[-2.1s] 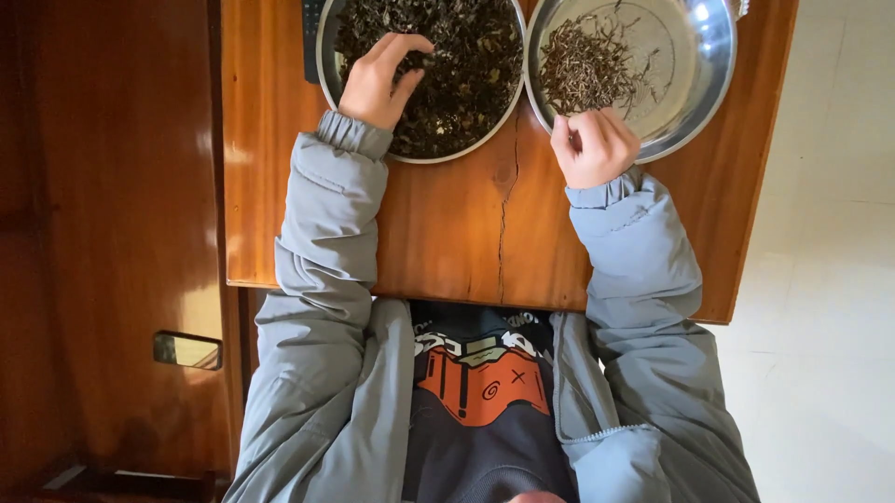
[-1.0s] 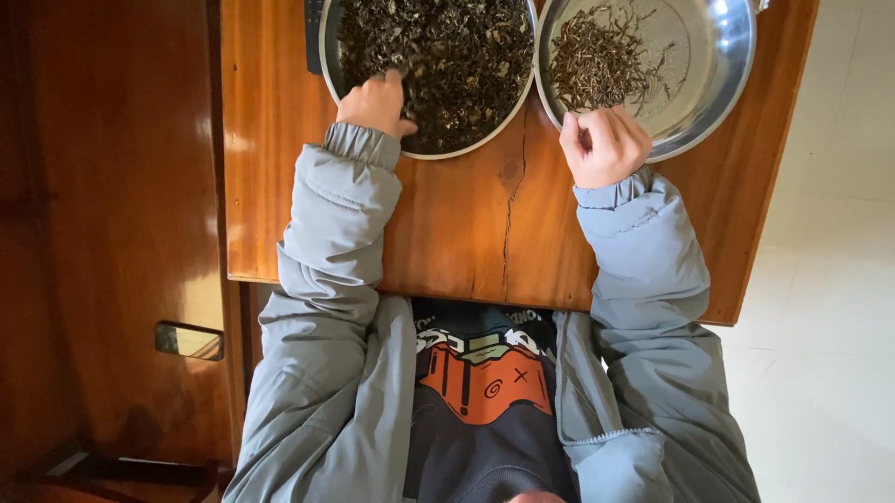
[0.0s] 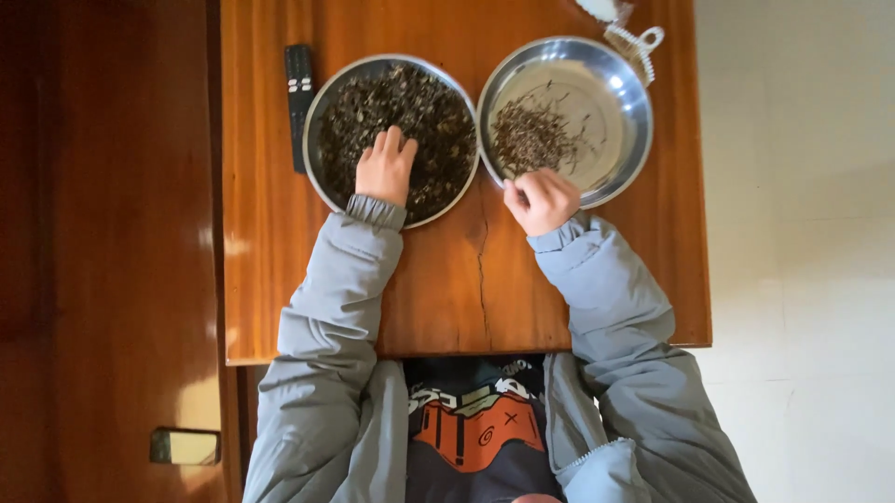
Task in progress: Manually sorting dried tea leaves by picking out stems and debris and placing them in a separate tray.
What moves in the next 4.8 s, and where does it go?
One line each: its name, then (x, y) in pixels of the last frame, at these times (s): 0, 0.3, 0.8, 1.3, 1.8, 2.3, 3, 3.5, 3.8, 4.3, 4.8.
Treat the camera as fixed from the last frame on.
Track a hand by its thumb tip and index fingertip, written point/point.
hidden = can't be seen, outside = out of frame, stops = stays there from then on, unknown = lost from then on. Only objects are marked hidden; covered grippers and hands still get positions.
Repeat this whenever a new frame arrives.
left hand: (403, 158)/(407, 154) (413, 154)/(406, 152) (456, 174)/(452, 177) (472, 185)/(464, 187) (404, 151)/(386, 151) (385, 147)/(416, 115) (403, 142)/(403, 146) (409, 140)/(403, 150) (414, 144)/(401, 146) (457, 163)/(446, 163) (485, 187)/(477, 187)
right hand: (509, 182)/(522, 194) (509, 183)/(522, 194) (472, 180)/(479, 178) (471, 186)/(481, 193) (543, 143)/(559, 174) (530, 154)/(548, 182) (525, 162)/(539, 179) (525, 162)/(536, 174) (523, 162)/(536, 172) (512, 171)/(513, 166) (495, 187)/(496, 185)

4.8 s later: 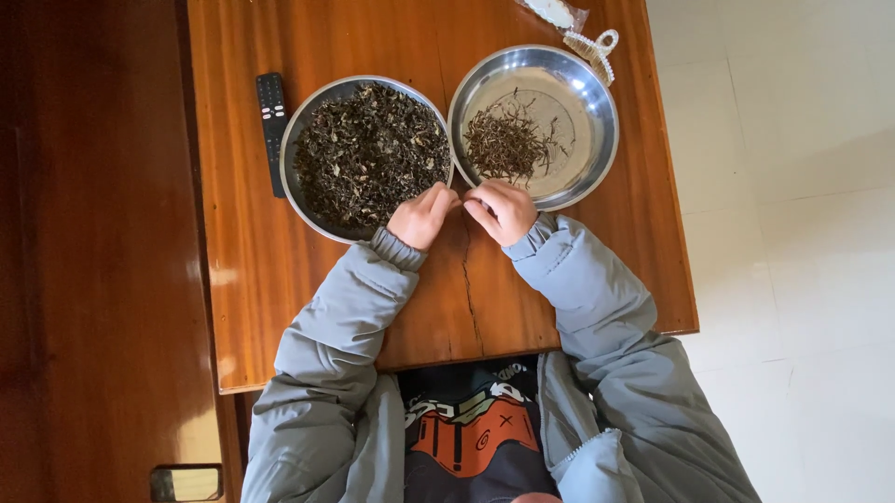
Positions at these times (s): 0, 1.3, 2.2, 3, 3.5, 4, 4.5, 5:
left hand: (459, 200)/(451, 200) (400, 167)/(361, 151) (394, 195)/(378, 167) (359, 159)/(358, 143) (401, 182)/(397, 173) (394, 173)/(392, 180) (384, 165)/(392, 163) (374, 188)/(381, 162)
right hand: (467, 199)/(468, 197) (512, 156)/(525, 172) (503, 165)/(514, 179) stops

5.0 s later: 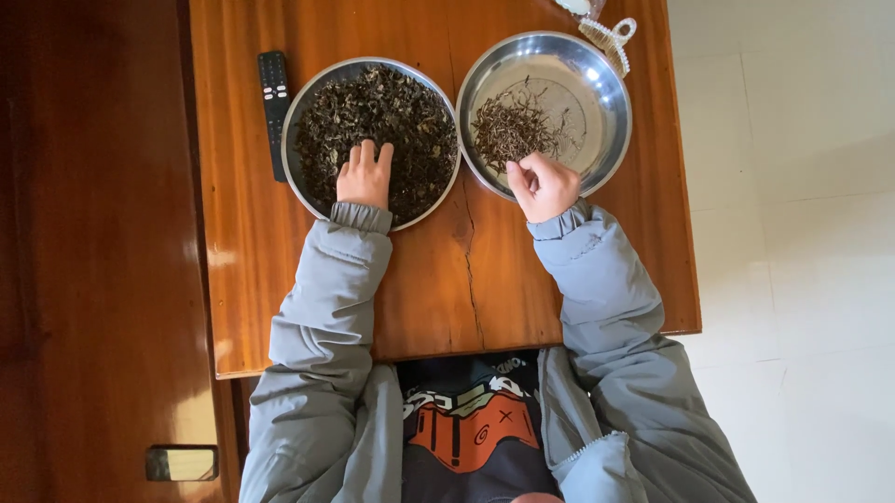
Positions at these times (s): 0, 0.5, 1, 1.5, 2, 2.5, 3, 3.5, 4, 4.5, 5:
left hand: (377, 176)/(385, 149) (373, 145)/(365, 130) (367, 134)/(363, 139) (381, 161)/(373, 148) (380, 162)/(375, 154) (374, 169)/(378, 159) (382, 162)/(376, 156) (388, 150)/(376, 149) (373, 125)/(374, 133) (341, 156)/(334, 155) (374, 160)/(371, 146)
right hand: (511, 160)/(521, 177) (507, 161)/(521, 179) (510, 159)/(523, 181) (511, 162)/(519, 176) (511, 162)/(520, 177) (509, 164)/(520, 182) (510, 165)/(519, 183) (504, 167)/(515, 182) (500, 165)/(515, 185) stops

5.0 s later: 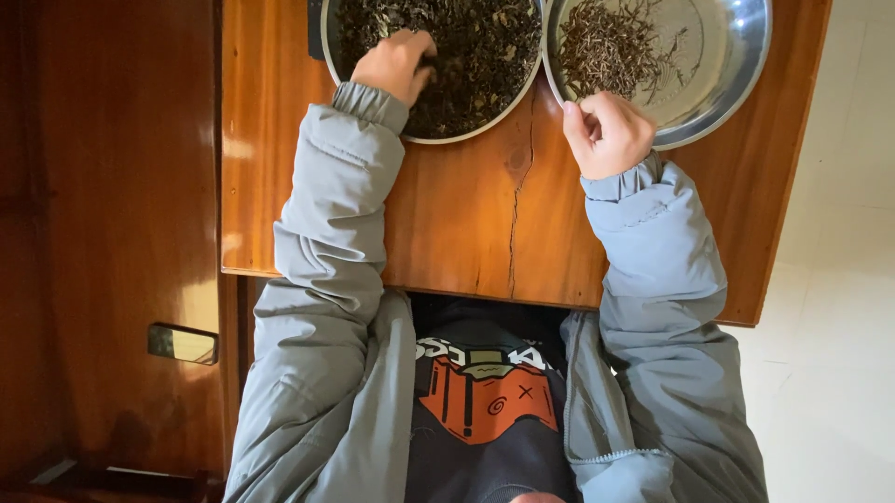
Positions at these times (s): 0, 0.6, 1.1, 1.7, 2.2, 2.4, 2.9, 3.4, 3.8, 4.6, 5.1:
left hand: (428, 70)/(428, 52) (462, 114)/(456, 54) (433, 38)/(441, 25) (439, 53)/(437, 47) (452, 57)/(454, 58) (451, 72)/(450, 55) (456, 68)/(444, 67) (464, 56)/(455, 59) (532, 108)/(525, 114) (540, 132)/(542, 130) (445, 128)/(400, 76)
right hand: (574, 98)/(583, 126) (572, 99)/(586, 129) (570, 101)/(584, 132) (568, 101)/(583, 132) (568, 103)/(581, 133) (568, 104)/(579, 131) (567, 112)/(577, 127) (562, 114)/(574, 130) (560, 116)/(561, 112) (542, 123)/(547, 120) (640, 74)/(635, 76)

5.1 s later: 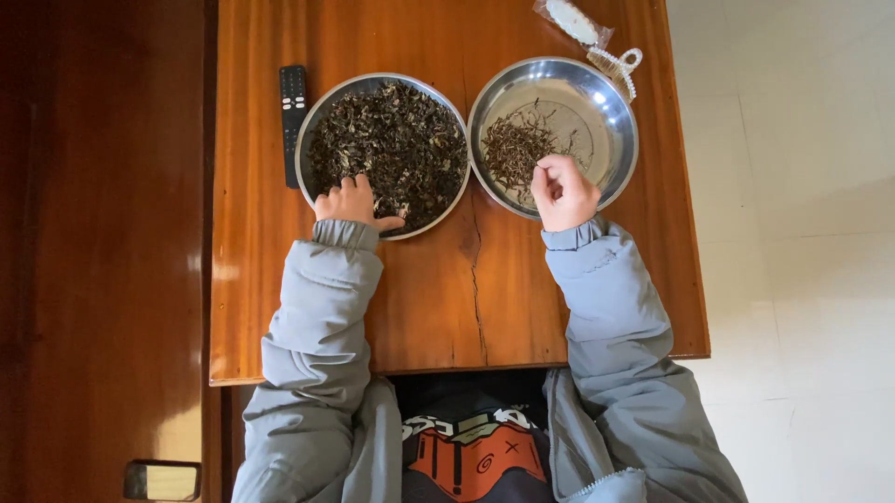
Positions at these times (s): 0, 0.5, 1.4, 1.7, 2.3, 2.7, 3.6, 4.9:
left hand: (401, 225)/(358, 190) (383, 191)/(379, 170) (391, 180)/(380, 172) (391, 184)/(382, 176) (388, 179)/(382, 179) (383, 175)/(384, 170) (397, 172)/(391, 160) (413, 191)/(411, 156)
right hand: (542, 165)/(538, 167) (526, 173)/(522, 177) (523, 169)/(520, 174) (521, 172)/(519, 179) (520, 176)/(517, 179) (518, 178)/(517, 182) stops

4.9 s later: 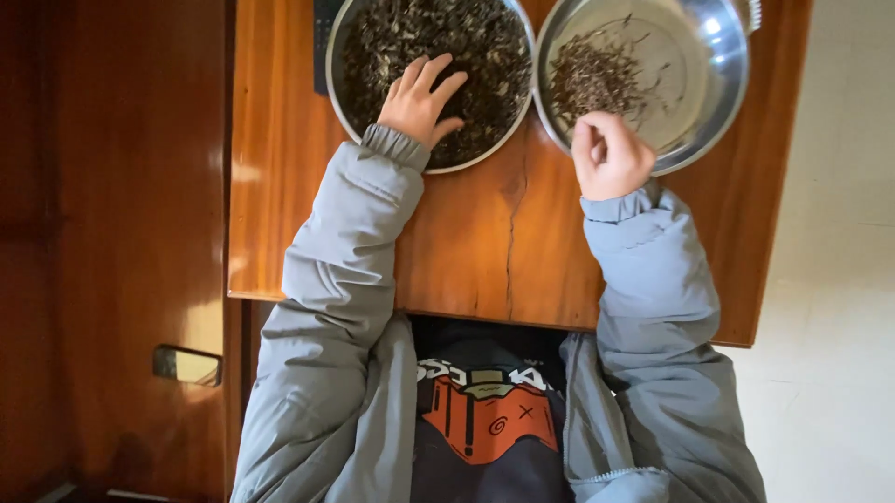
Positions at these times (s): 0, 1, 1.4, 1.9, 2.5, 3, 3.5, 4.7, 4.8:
left hand: (459, 118)/(463, 74) (397, 50)/(402, 59) (458, 123)/(463, 73) (438, 77)/(441, 66) (404, 64)/(419, 46) (399, 64)/(428, 47) (414, 65)/(438, 51) (426, 88)/(431, 46) (424, 84)/(430, 46)
right hand: (583, 121)/(582, 126) (583, 118)/(578, 123) (584, 118)/(579, 125) (582, 119)/(578, 125) (563, 129)/(561, 133) (447, 87)/(450, 85) (436, 66)/(435, 67) (462, 55)/(466, 59) (488, 52)/(490, 61)

